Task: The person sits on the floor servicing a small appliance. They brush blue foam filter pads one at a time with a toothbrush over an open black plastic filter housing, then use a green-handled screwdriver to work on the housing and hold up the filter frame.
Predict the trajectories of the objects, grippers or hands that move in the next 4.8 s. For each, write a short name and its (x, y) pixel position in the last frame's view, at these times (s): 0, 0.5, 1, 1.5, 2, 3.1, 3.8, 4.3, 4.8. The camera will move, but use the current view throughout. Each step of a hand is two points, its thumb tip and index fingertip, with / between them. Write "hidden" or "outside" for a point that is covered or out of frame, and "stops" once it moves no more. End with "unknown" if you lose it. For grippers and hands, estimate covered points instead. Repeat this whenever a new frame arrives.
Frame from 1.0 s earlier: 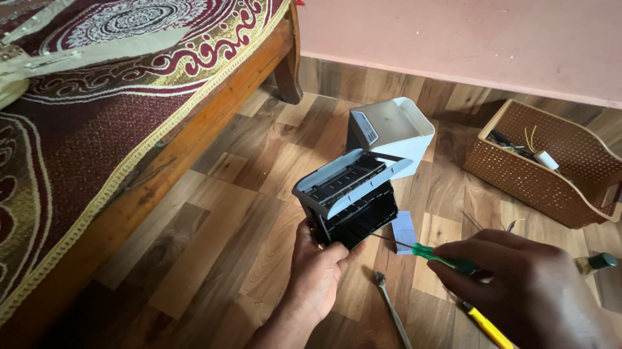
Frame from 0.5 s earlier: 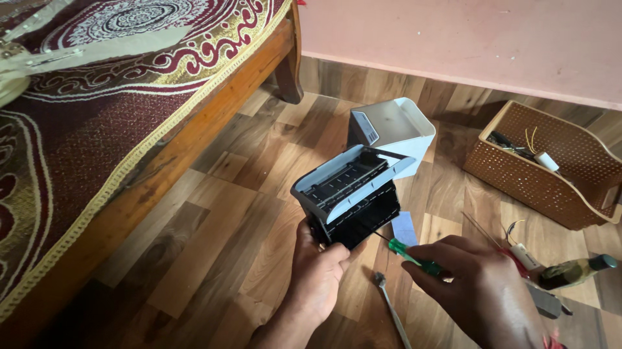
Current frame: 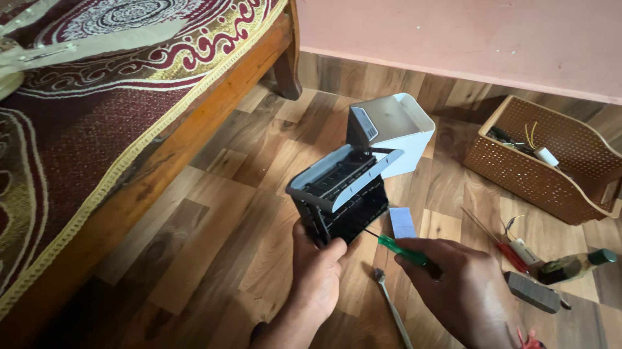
green-handled screwdriver: (396, 248) (400, 247) (397, 244) (400, 241) (395, 243) (398, 245) (395, 236) stops
right hand: (396, 259)/(401, 237) (407, 255)/(411, 256) (399, 255)/(402, 235) (400, 255)/(405, 228) (401, 249)/(408, 232) (406, 248)/(408, 237) (404, 247)/(397, 226) (403, 247)/(393, 229) (403, 235)/(401, 228)

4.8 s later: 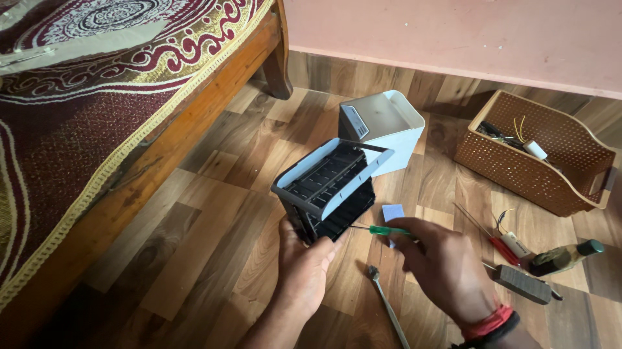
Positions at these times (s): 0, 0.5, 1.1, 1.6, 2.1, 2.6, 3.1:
black plastic filter housing with pale blue frame: (329, 191) (332, 191) (331, 189) (322, 190) (347, 190) (332, 190) (337, 194)
green-handled screwdriver: (383, 231) (383, 235) (396, 241) (427, 227) (415, 236) (405, 235) (399, 243)
left hand: (332, 241)/(309, 208) (331, 243)/(310, 208) (320, 228)/(297, 210) (320, 227)/(302, 210) (334, 233)/(313, 208) (324, 231)/(300, 209) (326, 237)/(302, 209)
right hand: (393, 230)/(391, 223) (395, 231)/(394, 227) (406, 254)/(406, 240) (443, 240)/(444, 229) (415, 247)/(419, 223) (413, 240)/(418, 233) (395, 240)/(398, 228)

